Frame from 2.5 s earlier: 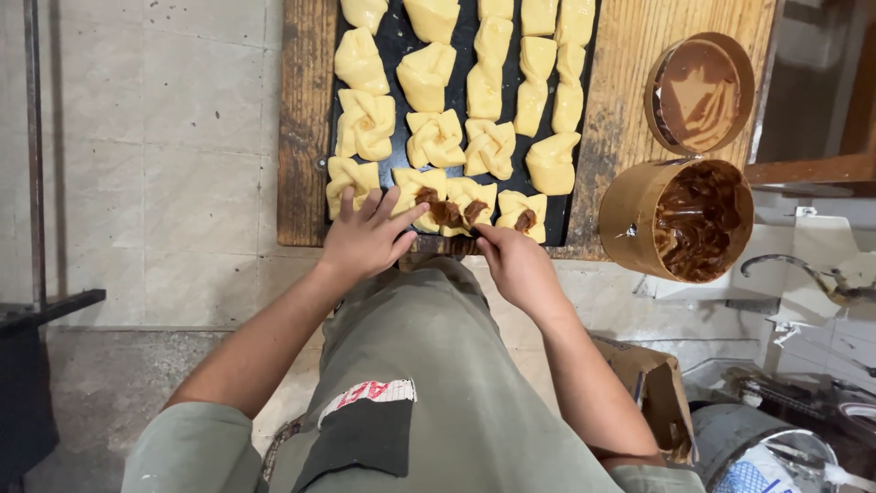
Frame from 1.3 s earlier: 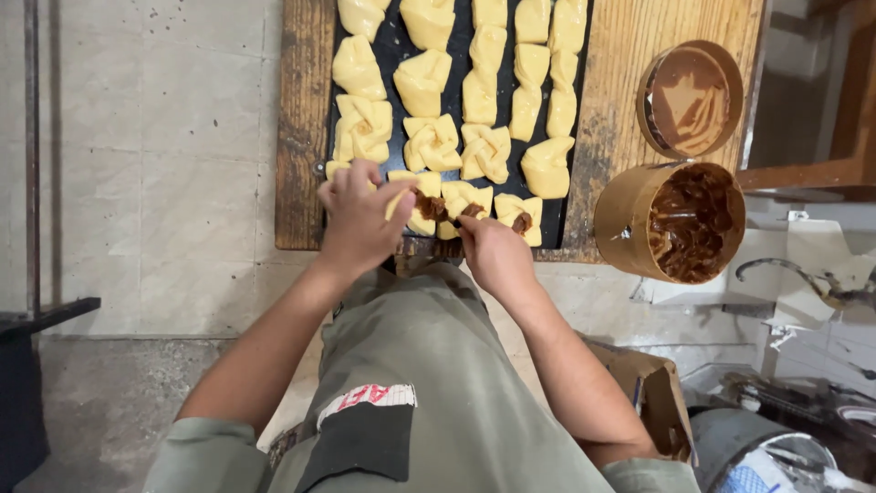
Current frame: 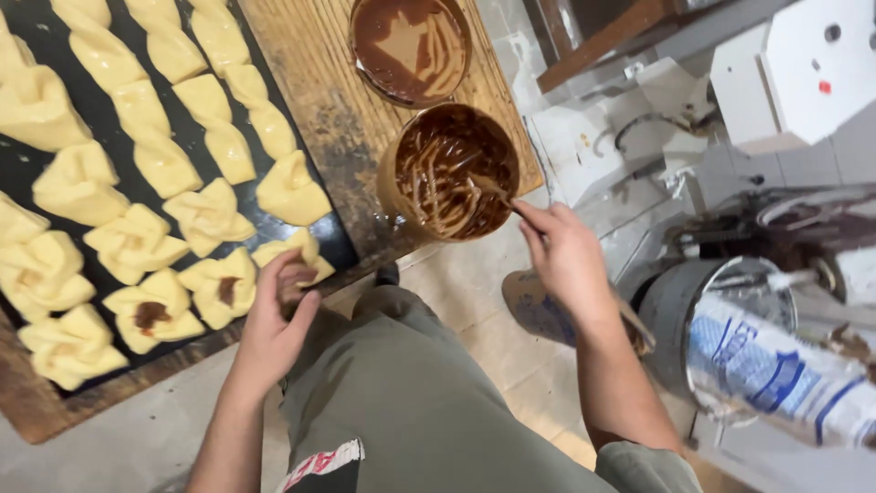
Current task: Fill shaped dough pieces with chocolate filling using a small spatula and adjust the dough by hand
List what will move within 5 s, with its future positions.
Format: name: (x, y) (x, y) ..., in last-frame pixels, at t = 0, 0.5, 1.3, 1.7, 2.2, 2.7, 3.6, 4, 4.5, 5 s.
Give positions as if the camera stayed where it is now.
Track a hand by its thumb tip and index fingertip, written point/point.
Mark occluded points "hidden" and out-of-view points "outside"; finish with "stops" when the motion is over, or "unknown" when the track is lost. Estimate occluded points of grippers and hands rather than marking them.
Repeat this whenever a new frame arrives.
small black-handled spoon spatula: (504, 199) (443, 139) (437, 153) (447, 169) (450, 204) (214, 317) (86, 350) (112, 325) (126, 327) (112, 345)
left hand: (315, 295)/(295, 251) (405, 192)/(380, 165) (416, 198)/(380, 153) (413, 199)/(371, 157) (341, 276)/(317, 248) (127, 404)/(73, 392) (68, 398)/(23, 369) (34, 395)/(4, 374) (65, 388)/(37, 368) (49, 388)/(35, 379)
right hand: (520, 225)/(513, 206) (469, 149)/(446, 142) (455, 150)/(448, 155) (458, 169)/(453, 171) (479, 198)/(453, 195) (235, 310)/(218, 310) (108, 345)/(105, 338) (136, 324)/(126, 317) (149, 328)/(138, 320) (129, 348)/(123, 335)

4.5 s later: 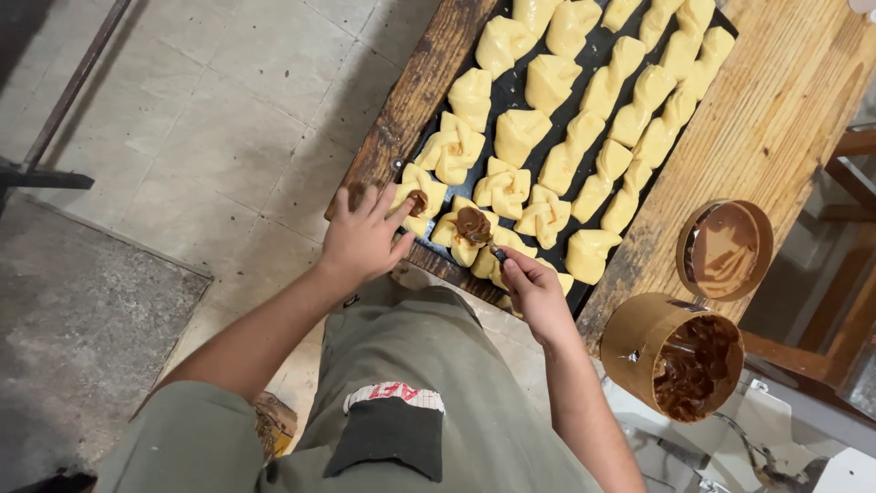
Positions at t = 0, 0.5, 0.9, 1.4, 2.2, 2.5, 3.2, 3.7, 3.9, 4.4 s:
small black-handled spoon spatula: (490, 245) (457, 238) (460, 229) (502, 234) (688, 372) (786, 432) (735, 357) (712, 340) (714, 346) (713, 348)
left hand: (412, 230)/(408, 202) (409, 222)/(401, 206) (411, 241)/(413, 217) (448, 242)/(465, 213) (533, 286)/(543, 253) (644, 344)/(666, 311) (700, 348)/(702, 309) (694, 349)/(698, 310) (688, 346)/(697, 309) (685, 343)/(696, 311)
right hand: (507, 263)/(495, 247) (467, 252)/(463, 237) (471, 250)/(466, 233) (519, 253)/(506, 239) (699, 403)/(693, 383) (790, 457)/(788, 441) (733, 380)/(737, 361) (719, 354)/(710, 353) stops

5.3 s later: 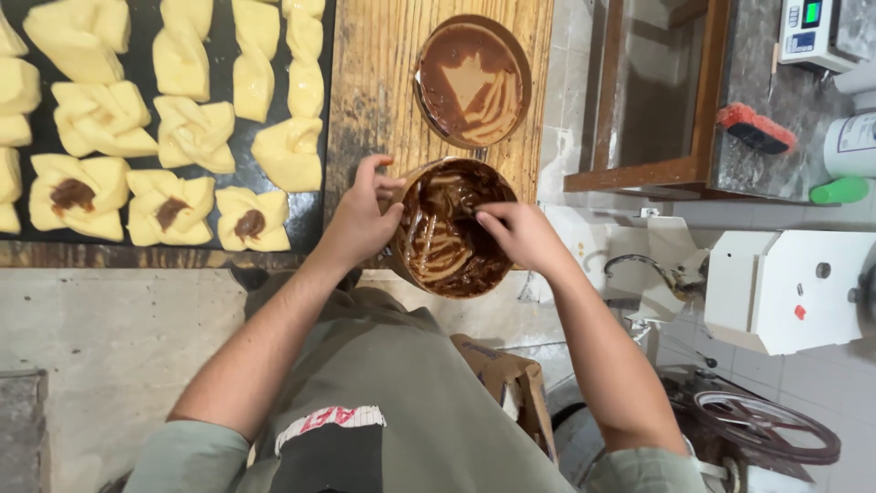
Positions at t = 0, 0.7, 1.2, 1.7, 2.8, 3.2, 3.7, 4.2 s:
small black-handled spoon spatula: (468, 210) (300, 214) (37, 140) outside (16, 122) (56, 146) outside outside
left hand: (403, 209)/(394, 161) (173, 236)/(158, 192) outside outside outside outside outside outside
right hand: (482, 214)/(472, 211) (325, 228)/(308, 216) (57, 147)/(55, 141) outside (33, 134)/(36, 127) (78, 164)/(77, 155) outside outside

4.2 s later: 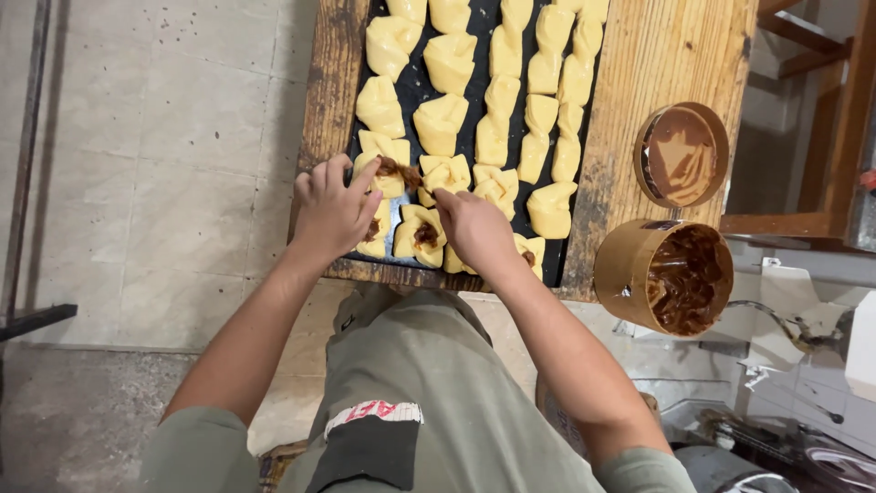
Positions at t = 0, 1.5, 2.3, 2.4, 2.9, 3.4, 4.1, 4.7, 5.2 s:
small black-handled spoon spatula: (426, 188) (522, 237) (679, 280) (687, 281) (732, 283) (744, 280) (693, 270) (669, 276) (688, 253)
brown cardboard tub of filling: (665, 277) (665, 277) (665, 277) (665, 277) (665, 277) (665, 277) (677, 277) (699, 280) (713, 279)
left hand: (377, 193)/(375, 163) (504, 254)/(526, 219) (668, 272)/(666, 257) (665, 275)/(668, 254) (754, 295)/(768, 258) (747, 306)/(745, 268) (646, 264)/(640, 226) (662, 263)/(657, 223) (669, 264)/(664, 225)
right hand: (443, 209)/(434, 202) (537, 251)/(525, 239) (702, 293)/(684, 280) (710, 297)/(692, 284) (750, 301)/(735, 287) (766, 300)/(751, 287) (706, 280)/(689, 269) (683, 282)/(665, 279) (696, 270)/(687, 272)

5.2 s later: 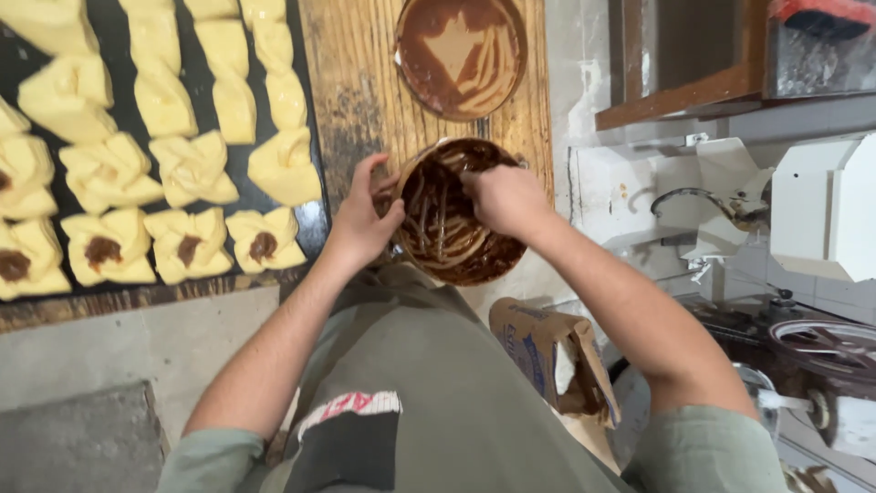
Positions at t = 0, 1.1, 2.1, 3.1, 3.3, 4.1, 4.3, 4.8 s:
small black-handled spoon spatula: (464, 178) (475, 213) (127, 216) (124, 204) (141, 215) (157, 194) (141, 205) (118, 217)
left hand: (402, 206)/(388, 156) (398, 205)/(381, 159) (44, 280)/(16, 227) (11, 214)/(8, 173) (23, 213)/(5, 160) (60, 201)/(89, 172) (74, 220)/(71, 183) (75, 167)/(84, 176)
right hand: (474, 197)/(475, 201) (502, 209)/(486, 214) (153, 221)/(143, 216) (142, 219)/(140, 203) (156, 230)/(154, 215) (167, 206)/(176, 193) (140, 219)/(160, 204) (118, 232)/(137, 216)

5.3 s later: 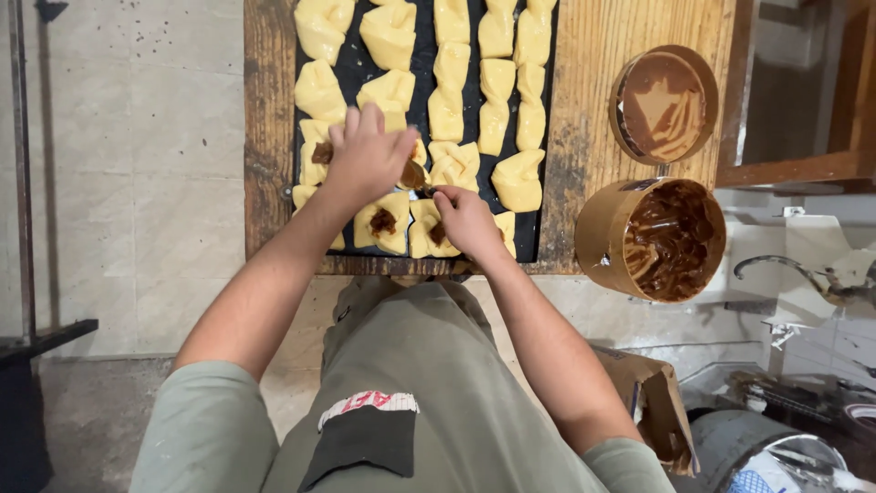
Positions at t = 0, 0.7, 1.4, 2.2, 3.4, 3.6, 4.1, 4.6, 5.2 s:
small black-handled spoon spatula: (427, 189) (474, 208) (760, 282) (680, 209) (646, 208) (639, 210) (644, 223) (738, 246) (648, 259)
brown cardboard tub of filling: (653, 240) (653, 240) (653, 240) (656, 238) (676, 244) (685, 246) (682, 245) (668, 240) (660, 242)
left hand: (418, 134)/(405, 152) (403, 173)/(402, 143) (445, 197)/(441, 157) (650, 214)/(638, 176) (665, 225)/(667, 174) (671, 224)/(672, 177) (664, 224)/(660, 177) (643, 214)/(643, 177) (604, 263)/(618, 233)
right hand: (435, 194)/(432, 190) (489, 220)/(483, 209) (759, 312)/(762, 284) (704, 222)/(682, 211) (658, 214)/(647, 208) (650, 221)/(638, 211) (662, 236)/(650, 224) (762, 265)/(744, 246) (665, 278)/(652, 258)

